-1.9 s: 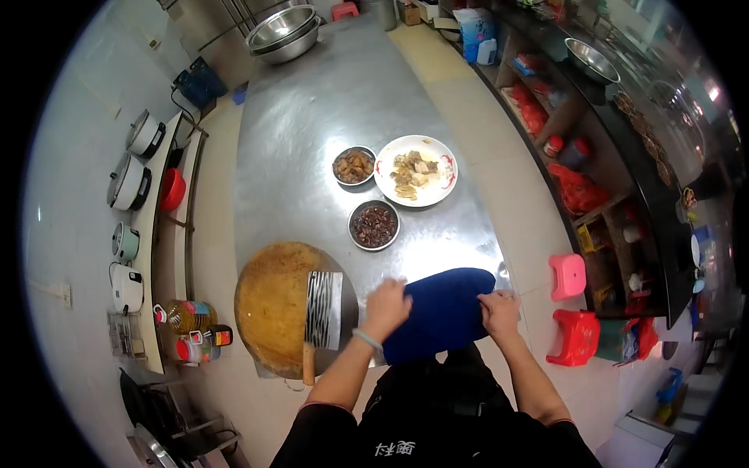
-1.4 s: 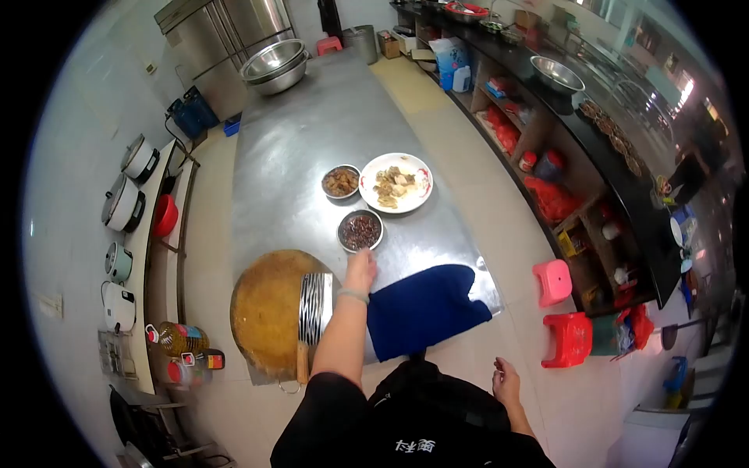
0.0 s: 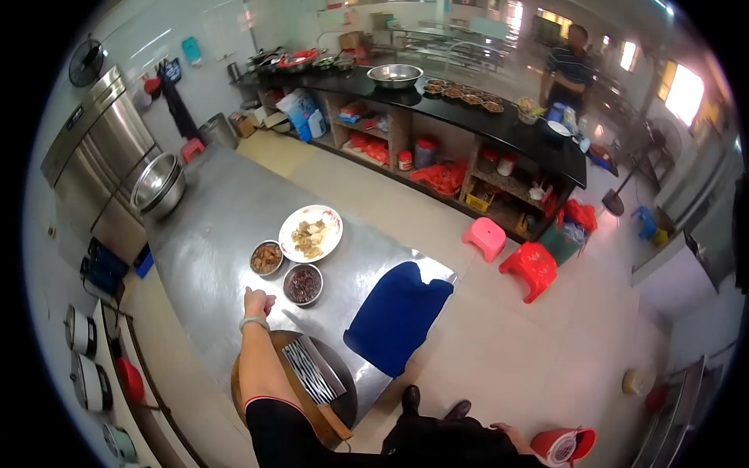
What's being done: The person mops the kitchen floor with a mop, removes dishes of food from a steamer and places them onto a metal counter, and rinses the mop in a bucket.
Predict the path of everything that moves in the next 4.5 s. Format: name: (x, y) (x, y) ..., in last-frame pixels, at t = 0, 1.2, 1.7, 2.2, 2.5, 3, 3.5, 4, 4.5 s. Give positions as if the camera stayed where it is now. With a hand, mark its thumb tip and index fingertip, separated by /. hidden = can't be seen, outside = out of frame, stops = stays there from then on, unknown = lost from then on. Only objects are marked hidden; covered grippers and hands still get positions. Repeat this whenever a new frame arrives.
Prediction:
red-handled spin mop: hidden outside outside outside outside outside (632, 463) (638, 460) outside
right hand: (494, 435)/(491, 429) outside outside unknown

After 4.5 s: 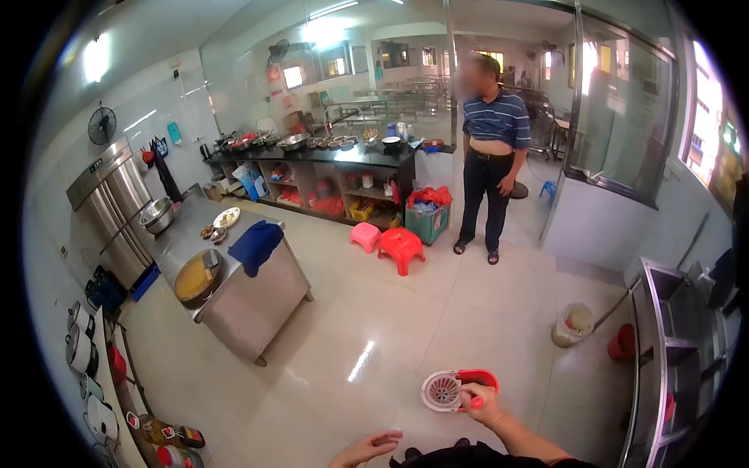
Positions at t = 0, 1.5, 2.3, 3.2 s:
red-handled spin mop: (473, 399) (487, 416) (490, 421) (470, 416)
left hand: (398, 447)/(402, 434) (564, 383)/(569, 373) (609, 417)/(611, 420) (575, 392)/(558, 404)
right hand: (462, 395)/(460, 390) (498, 397)/(495, 391) (497, 415)/(489, 407) (483, 396)/(484, 393)

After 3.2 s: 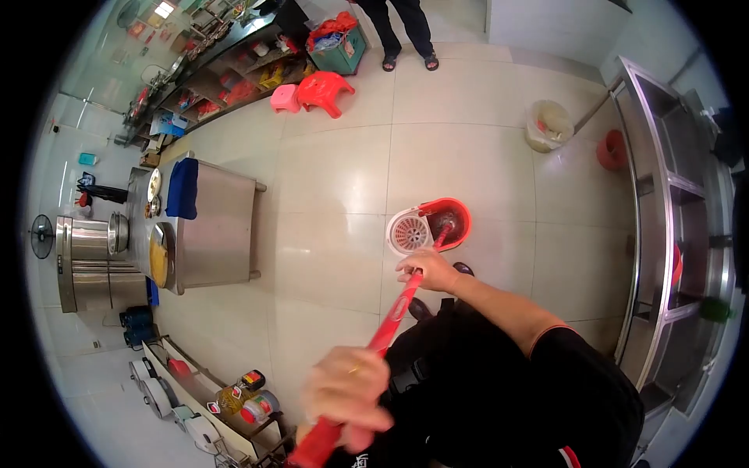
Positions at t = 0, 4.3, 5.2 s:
red-handled spin mop: (405, 298) (373, 359) (282, 390)
right hand: (405, 277)/(405, 272) (372, 345)/(356, 345) (350, 333)/(343, 332)

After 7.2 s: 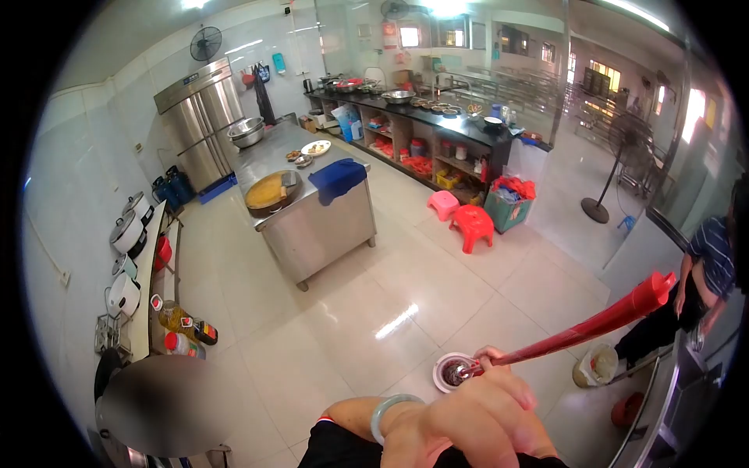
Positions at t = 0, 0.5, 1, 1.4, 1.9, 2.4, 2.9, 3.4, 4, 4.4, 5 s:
red-handled spin mop: (527, 353) (527, 365) (540, 373) (517, 368) (513, 371) (516, 359) (509, 354) (512, 351) (514, 360) (531, 368) (531, 391)
left hand: outside outside outside (507, 410)/(673, 419) unknown
right hand: (481, 359)/(476, 360) (476, 365)/(471, 367) (477, 369)/(472, 371) (475, 366)/(470, 367) (474, 366)/(470, 369) (479, 358)/(476, 360) (475, 354)/(472, 357) (477, 354)/(473, 356) (479, 362)/(473, 364) (494, 367)/(488, 369) (491, 380)/(486, 381)

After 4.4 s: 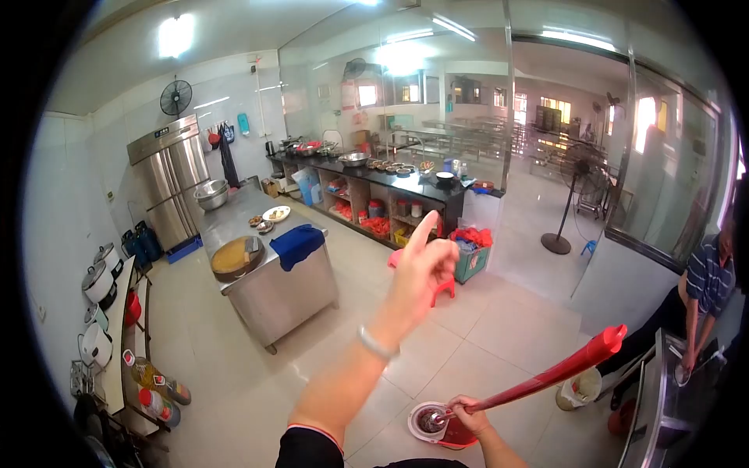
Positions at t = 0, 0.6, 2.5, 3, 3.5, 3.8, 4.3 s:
red-handled spin mop: (491, 402) (496, 423) hidden hidden hidden (436, 397) (487, 374)
left hand: (445, 250)/(433, 222) (435, 217)/(415, 204) unknown

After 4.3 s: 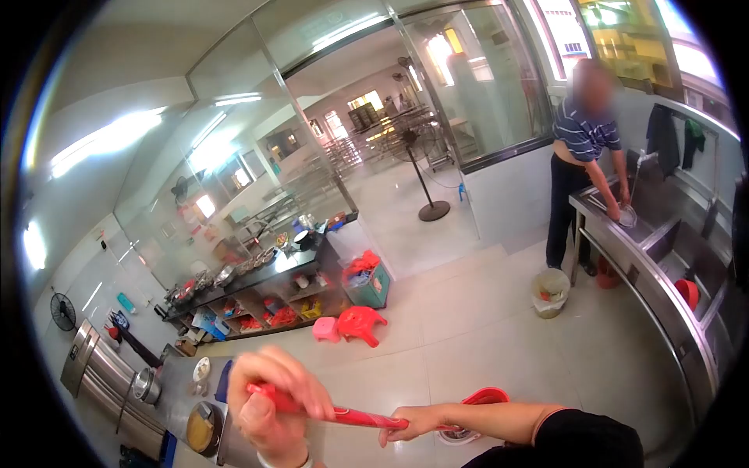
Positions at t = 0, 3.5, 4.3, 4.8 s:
red-handled spin mop: (377, 421) hidden (420, 414) (415, 416)

